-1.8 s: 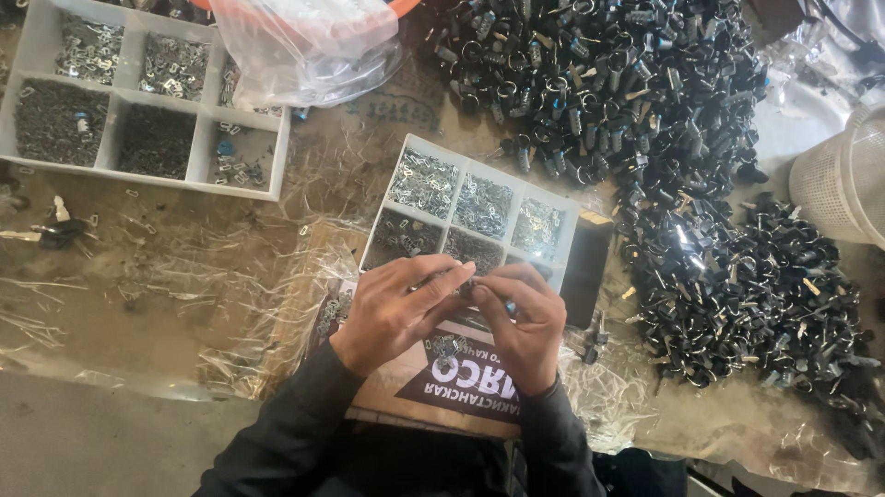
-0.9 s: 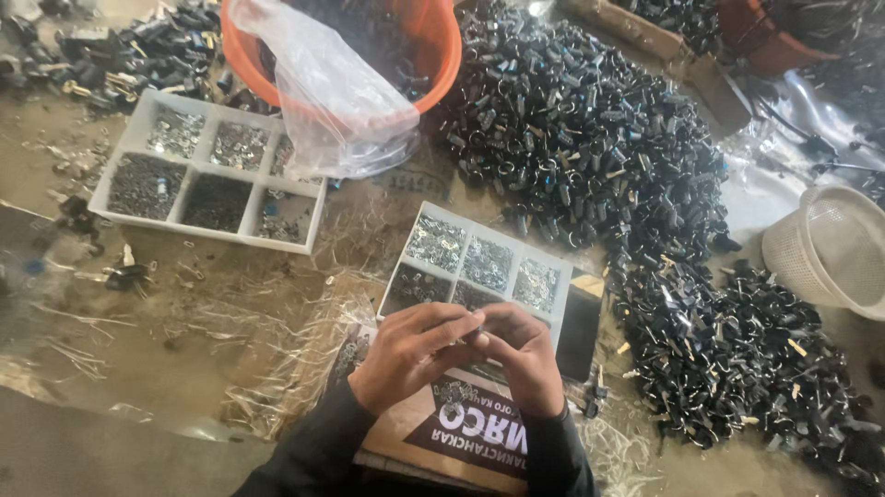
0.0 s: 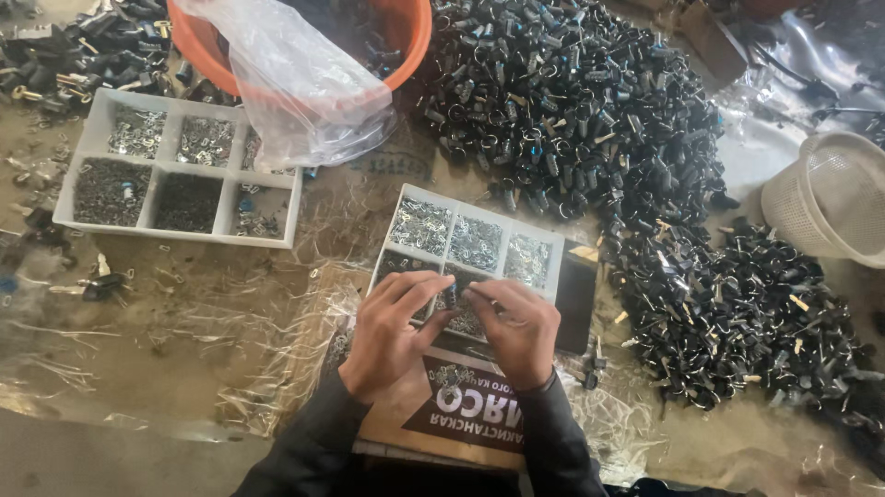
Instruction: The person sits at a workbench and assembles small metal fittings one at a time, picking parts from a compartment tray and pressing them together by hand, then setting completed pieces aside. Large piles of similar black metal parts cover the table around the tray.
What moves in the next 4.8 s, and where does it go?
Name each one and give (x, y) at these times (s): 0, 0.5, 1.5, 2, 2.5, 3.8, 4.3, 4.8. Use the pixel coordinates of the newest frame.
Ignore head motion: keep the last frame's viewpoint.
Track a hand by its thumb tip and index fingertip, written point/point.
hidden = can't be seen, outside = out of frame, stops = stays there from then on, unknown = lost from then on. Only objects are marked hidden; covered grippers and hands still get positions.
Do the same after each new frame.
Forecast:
small metal lock cylinder with blue end: (451, 294) (450, 301) (451, 298) (453, 304) (452, 308) (454, 310) (449, 315) (445, 320)
left hand: (447, 312)/(448, 276) (447, 313)/(447, 284) (451, 315)/(448, 279) (458, 320)/(448, 287) (455, 323)/(448, 288) (450, 324)/(450, 290) (457, 323)/(454, 290) (456, 328)/(456, 290)
right hand: (472, 293)/(473, 285) (464, 313)/(461, 301) (469, 298)/(471, 294) (466, 307)/(464, 305) (469, 302)/(466, 307) (461, 314)/(462, 309) (471, 303)/(470, 302) (466, 304)/(462, 305)

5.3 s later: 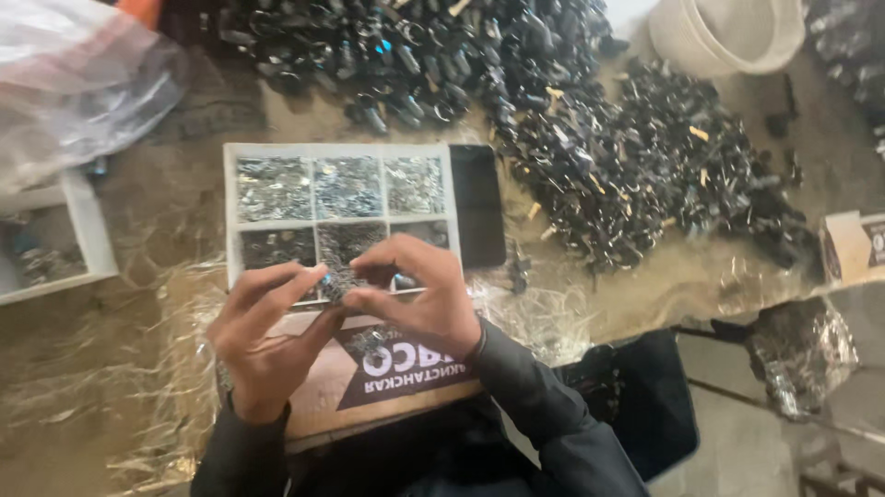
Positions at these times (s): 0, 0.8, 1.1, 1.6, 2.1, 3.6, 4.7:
small metal lock cylinder with blue end: (332, 287) (132, 475) (234, 453) (383, 444) (398, 433) (372, 442) (408, 425)
left hand: (346, 309)/(322, 268) (183, 474)/(98, 462) (262, 463)/(213, 435) (390, 466)/(375, 415) (402, 456)/(385, 413) (382, 460)/(361, 421) (415, 443)/(400, 408)
right hand: (357, 298)/(363, 267) (282, 414)/(262, 375) (331, 421)/(328, 395) (401, 474)/(408, 460) (420, 428)/(421, 422) (403, 419)/(402, 407) (429, 403)/(429, 390)

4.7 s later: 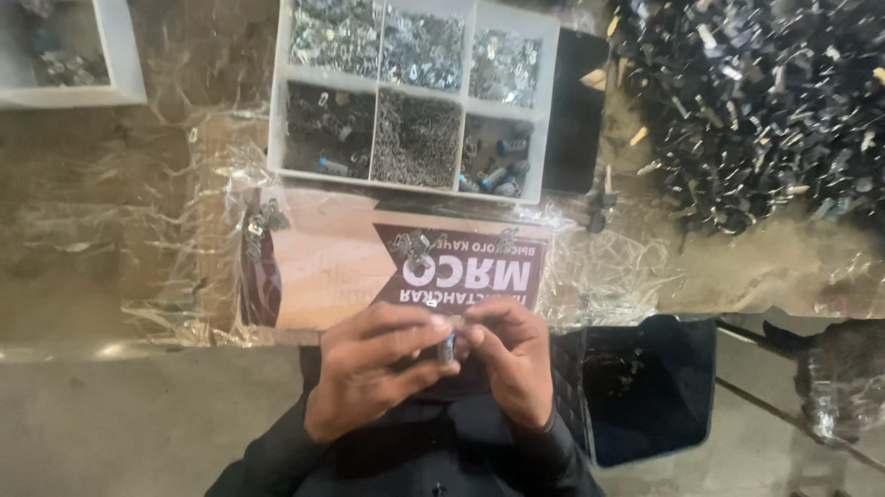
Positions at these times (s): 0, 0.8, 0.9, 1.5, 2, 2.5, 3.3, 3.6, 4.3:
small metal lock cylinder with blue end: (445, 347) (392, 324) (386, 324) (409, 336) (402, 335) (439, 353) (442, 344) (448, 338) (423, 339)
left hand: (448, 367)/(442, 327) (401, 343)/(383, 305) (398, 342)/(379, 304) (417, 352)/(402, 315) (408, 350)/(392, 314) (441, 373)/(434, 327) (439, 364)/(434, 321) (442, 360)/(437, 326) (426, 358)/(415, 320)
right hand: (467, 331)/(469, 318) (459, 334)/(469, 324) (446, 339)/(458, 317) (463, 331)/(461, 327) (437, 340)/(448, 303) (456, 368)/(458, 365) (455, 335)/(460, 330) (453, 343)/(455, 310) (463, 350)/(471, 339)

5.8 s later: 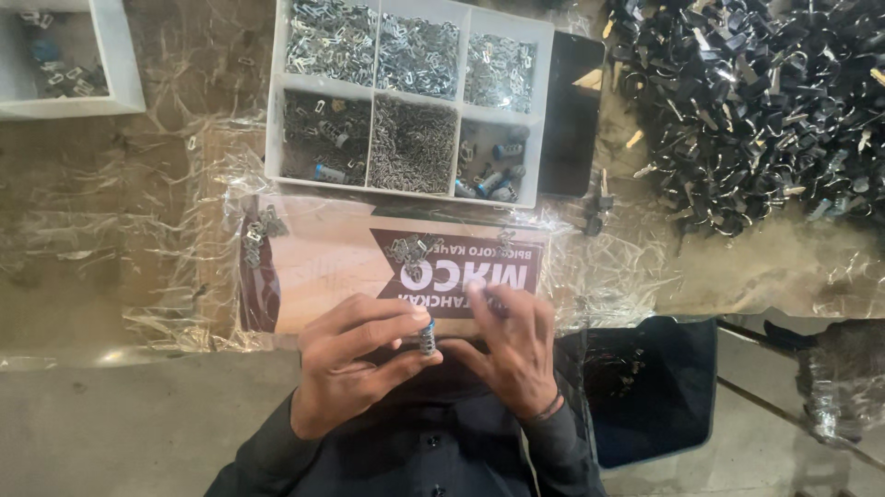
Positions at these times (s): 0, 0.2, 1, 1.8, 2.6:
small metal lock cylinder with blue end: (427, 337) (436, 342) (450, 357) (456, 349) (437, 336)
left hand: (431, 356)/(421, 317) (440, 361)/(432, 322) (450, 376)/(446, 333) (444, 362)/(447, 334) (441, 353)/(433, 317)
right hand: (456, 343)/(473, 296) (474, 363)/(473, 347) (469, 355)/(479, 351) (461, 354)/(467, 346) (473, 290)/(507, 253)

